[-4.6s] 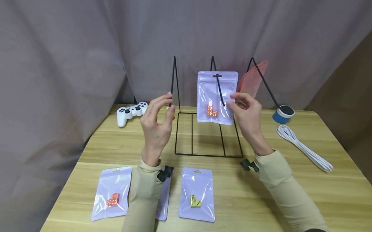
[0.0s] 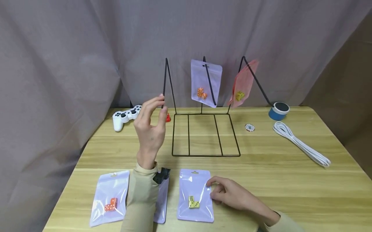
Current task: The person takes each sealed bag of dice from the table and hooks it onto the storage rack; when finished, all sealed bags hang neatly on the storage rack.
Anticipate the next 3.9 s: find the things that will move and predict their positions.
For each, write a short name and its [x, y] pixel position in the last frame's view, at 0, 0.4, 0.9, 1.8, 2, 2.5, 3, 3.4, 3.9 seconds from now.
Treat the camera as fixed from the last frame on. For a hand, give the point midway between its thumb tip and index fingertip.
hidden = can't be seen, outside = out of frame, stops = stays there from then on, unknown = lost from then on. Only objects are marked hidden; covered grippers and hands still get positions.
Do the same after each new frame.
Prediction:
purple bag with yellow dice: [195, 195] [195, 194] [200, 192] [202, 185] [202, 182] [202, 176] [206, 167] [211, 157] hidden
right hand: [214, 190] [215, 196] [219, 194] [219, 186] [220, 183] [224, 180] [229, 173] [234, 167] unknown

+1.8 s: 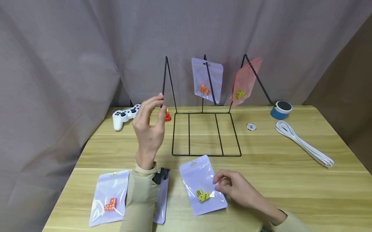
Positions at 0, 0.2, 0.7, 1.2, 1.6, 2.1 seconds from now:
purple bag with yellow dice: [202, 185] [202, 183] [203, 176] [206, 168] [212, 157] hidden
right hand: [220, 186] [221, 184] [224, 180] [230, 174] [235, 168] unknown

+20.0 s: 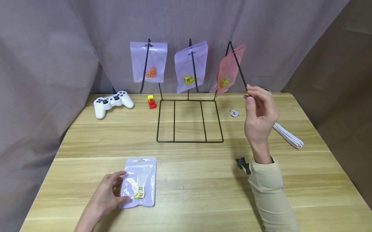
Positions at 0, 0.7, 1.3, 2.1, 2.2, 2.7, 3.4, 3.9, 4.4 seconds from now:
purple bag with yellow dice: [139, 182] [141, 180] [140, 172] [138, 157] [138, 156] [137, 142] [141, 128] [144, 119] [142, 113]
left hand: [135, 185] [135, 185] [134, 178] [133, 165] [132, 164] [131, 153] [133, 141] [134, 133] [134, 128]

